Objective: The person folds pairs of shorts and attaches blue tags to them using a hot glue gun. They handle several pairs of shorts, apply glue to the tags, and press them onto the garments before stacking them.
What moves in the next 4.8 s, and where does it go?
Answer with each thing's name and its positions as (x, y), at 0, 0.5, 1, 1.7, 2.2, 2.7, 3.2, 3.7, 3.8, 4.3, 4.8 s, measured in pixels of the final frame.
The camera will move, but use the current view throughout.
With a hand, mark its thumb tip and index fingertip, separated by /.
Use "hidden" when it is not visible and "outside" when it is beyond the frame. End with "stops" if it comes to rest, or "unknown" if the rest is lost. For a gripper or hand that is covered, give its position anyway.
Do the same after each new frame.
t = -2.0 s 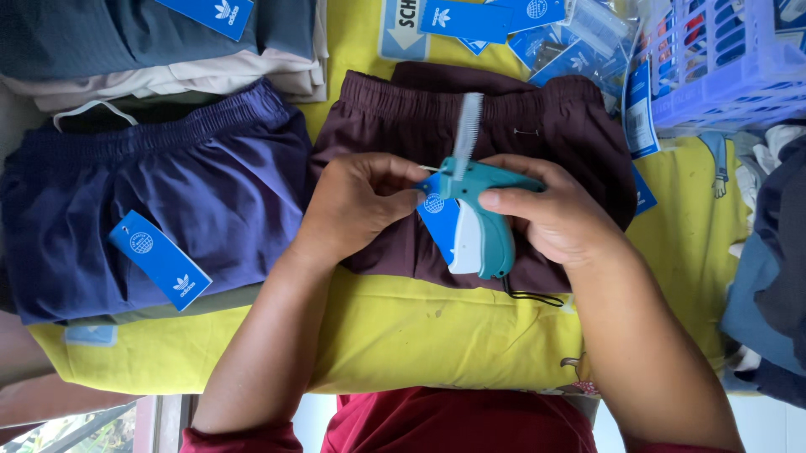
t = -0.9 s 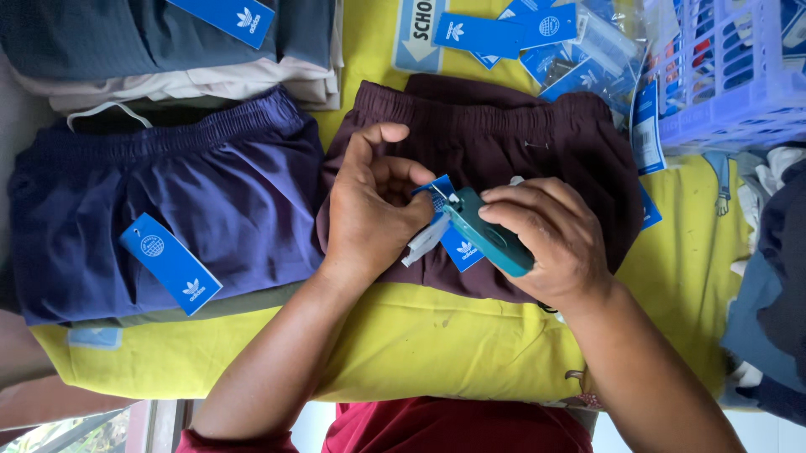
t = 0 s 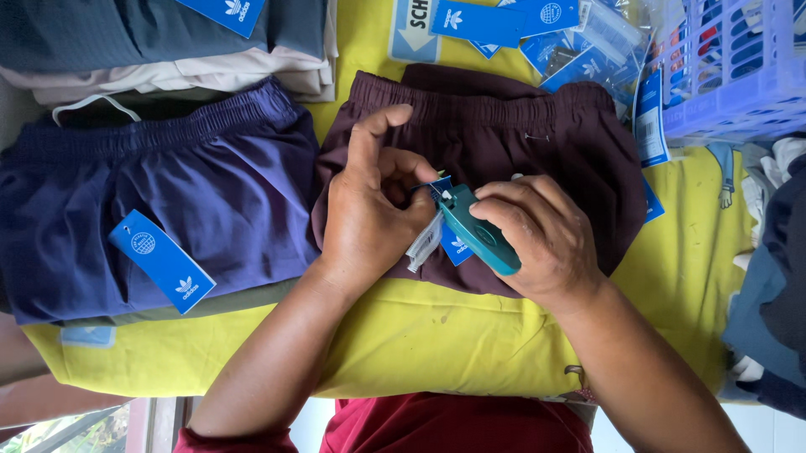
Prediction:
teal tagging gun: (477, 229) (486, 228) (492, 227) (496, 226) (495, 230) (496, 224) (507, 228) (507, 230) (507, 229) (522, 226) (654, 172)
blue Adidas tag with globe emblem: (448, 221) (456, 223) (459, 223) (461, 225) (460, 228) (457, 231) (463, 238) (462, 241) (462, 240) (439, 222) (440, 219)
left hand: (423, 191)/(406, 114) (420, 178)/(390, 105) (438, 182)/(417, 102) (433, 183)/(411, 100) (440, 193)/(421, 97) (446, 195)/(420, 91) (454, 210)/(437, 107) (453, 211)/(443, 112) (452, 208)/(445, 113) (427, 198)/(411, 99) (384, 144)/(368, 99)
right hand: (484, 216)/(472, 208) (470, 219)/(492, 209) (481, 215)/(498, 208) (482, 212)/(504, 205) (475, 220)/(499, 208) (473, 219)/(491, 187) (470, 220)/(484, 207) (471, 215)/(488, 213) (470, 218)/(489, 212) (489, 220)/(502, 202) (638, 191)/(654, 138)

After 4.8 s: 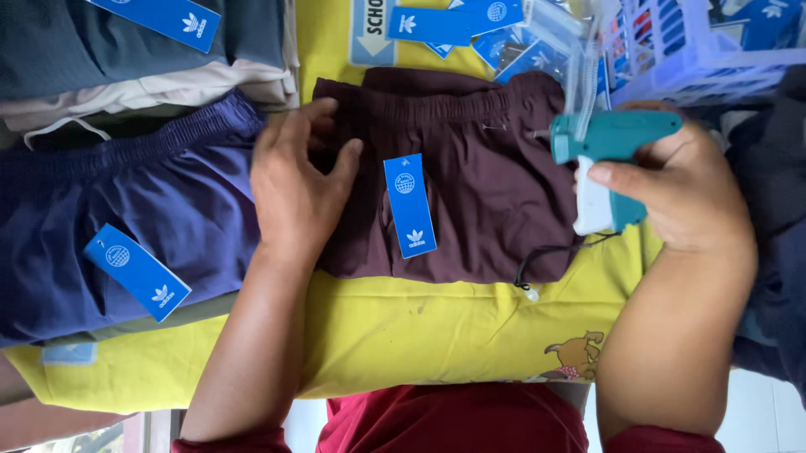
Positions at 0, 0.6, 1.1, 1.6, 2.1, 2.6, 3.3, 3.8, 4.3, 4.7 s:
teal tagging gun: (608, 154) (641, 171) (635, 193) stops
maroon shorts: (447, 180) (450, 185) (442, 181) (432, 184) (398, 196) (162, 210) (190, 203) (179, 192) stops
left hand: (352, 147)/(331, 104) (356, 151)/(334, 131) (369, 159)/(368, 128) (354, 160)/(341, 121) (295, 182)/(270, 132) outside (65, 190)/(40, 138) (155, 252)/(89, 164) (171, 238)/(123, 156) (164, 243)/(108, 160)
right hand: (594, 172)/(604, 122) (644, 147)/(659, 133) (514, 141)/(569, 79) (494, 139)/(519, 113) (473, 142)/(484, 97) (209, 146)/(199, 78) (149, 205)/(147, 124) (140, 265)/(132, 164) (156, 258)/(157, 164) (146, 301)/(141, 181)

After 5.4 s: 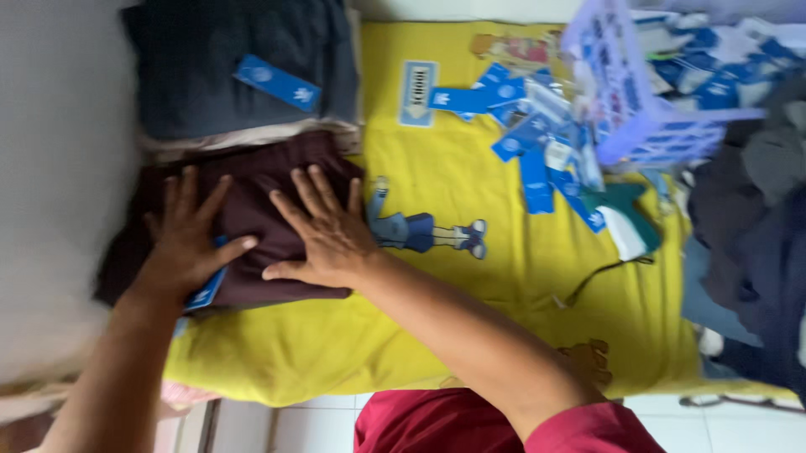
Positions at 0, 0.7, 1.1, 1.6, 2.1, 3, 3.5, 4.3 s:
dark purple shorts: hidden outside outside outside outside outside outside (725, 225)
left hand: (256, 246)/(229, 178) (468, 275)/(469, 220) (518, 280)/(525, 229) (548, 296)/(552, 240) (588, 282)/(590, 267) outside (792, 199)/(788, 169) (531, 221)/(596, 141)
right hand: (267, 274)/(273, 193) (508, 280)/(520, 247) (570, 269)/(572, 265) (574, 263)/(574, 261) (685, 277)/(685, 266) outside (753, 244)/(776, 212) (741, 179)/(781, 170)

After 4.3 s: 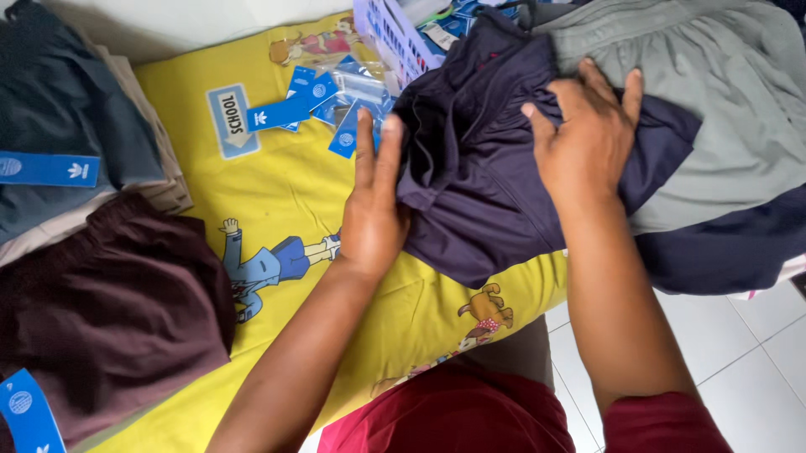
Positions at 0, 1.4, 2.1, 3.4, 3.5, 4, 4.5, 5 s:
dark purple shorts: (523, 157) (289, 219) (308, 230) (294, 224) stops
left hand: (381, 214)/(392, 123) (262, 311)/(278, 296) (317, 250)/(280, 190) (317, 229)/(311, 218) (302, 223)/(308, 216) (322, 227)/(313, 222) (319, 223)/(327, 219) (316, 222)/(312, 218)
right hand: (526, 111)/(548, 94) (353, 172)/(364, 125) (307, 232)/(303, 171) (328, 200)/(326, 193) (334, 201)/(330, 190) stops

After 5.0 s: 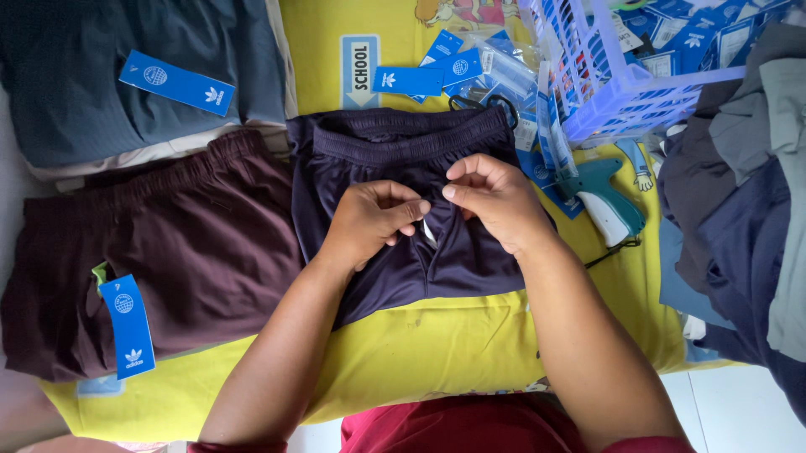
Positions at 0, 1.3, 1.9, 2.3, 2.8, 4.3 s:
teal tagging gun: (603, 195) (603, 195) (603, 195) (603, 195) (599, 184) (469, 243)
blue Adidas tag with serrated edge: (407, 81) (439, 166) (434, 241) stops
left hand: (425, 210)/(420, 203) (413, 196)/(417, 189) (413, 202)/(419, 196) (421, 213)/(420, 194) (424, 207)/(424, 198) (427, 214)/(428, 197)
right hand: (446, 193)/(449, 176) (468, 152)/(455, 110) (426, 224)/(421, 176) (426, 220)/(428, 184) (596, 198)/(624, 167) (485, 228)/(461, 217)

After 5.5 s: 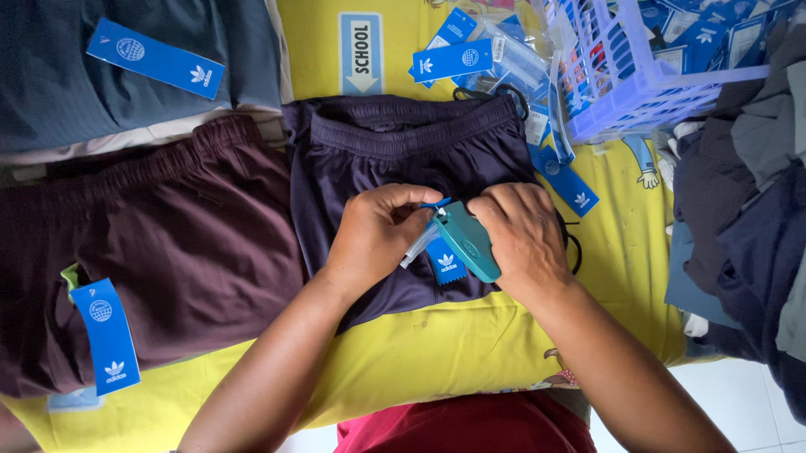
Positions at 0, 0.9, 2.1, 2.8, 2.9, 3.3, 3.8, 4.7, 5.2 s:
teal tagging gun: (466, 240) (471, 243) (562, 210) (633, 230) stops
dark purple shorts: (409, 200) (409, 200) (409, 200) (409, 200) (418, 203) (413, 201) (427, 215) (426, 212) (383, 232)
blue Adidas tag with serrated edge: (442, 244) (446, 252) (439, 237) (456, 259) stops
left hand: (429, 214)/(438, 195) (424, 222)/(450, 202) (421, 216)/(436, 196) (374, 228)/(350, 189) (401, 296)/(379, 230) (393, 315)/(395, 251) (395, 264)/(370, 211) (335, 157)/(326, 128) (225, 229)/(206, 201)
right hand: (482, 222)/(468, 210) (485, 225)/(480, 220) (560, 200)/(577, 191) (536, 187)/(547, 155) (495, 176)/(525, 137) (470, 173)/(497, 134) (498, 172)/(511, 131) (489, 146)/(518, 120) (461, 159)/(503, 149)

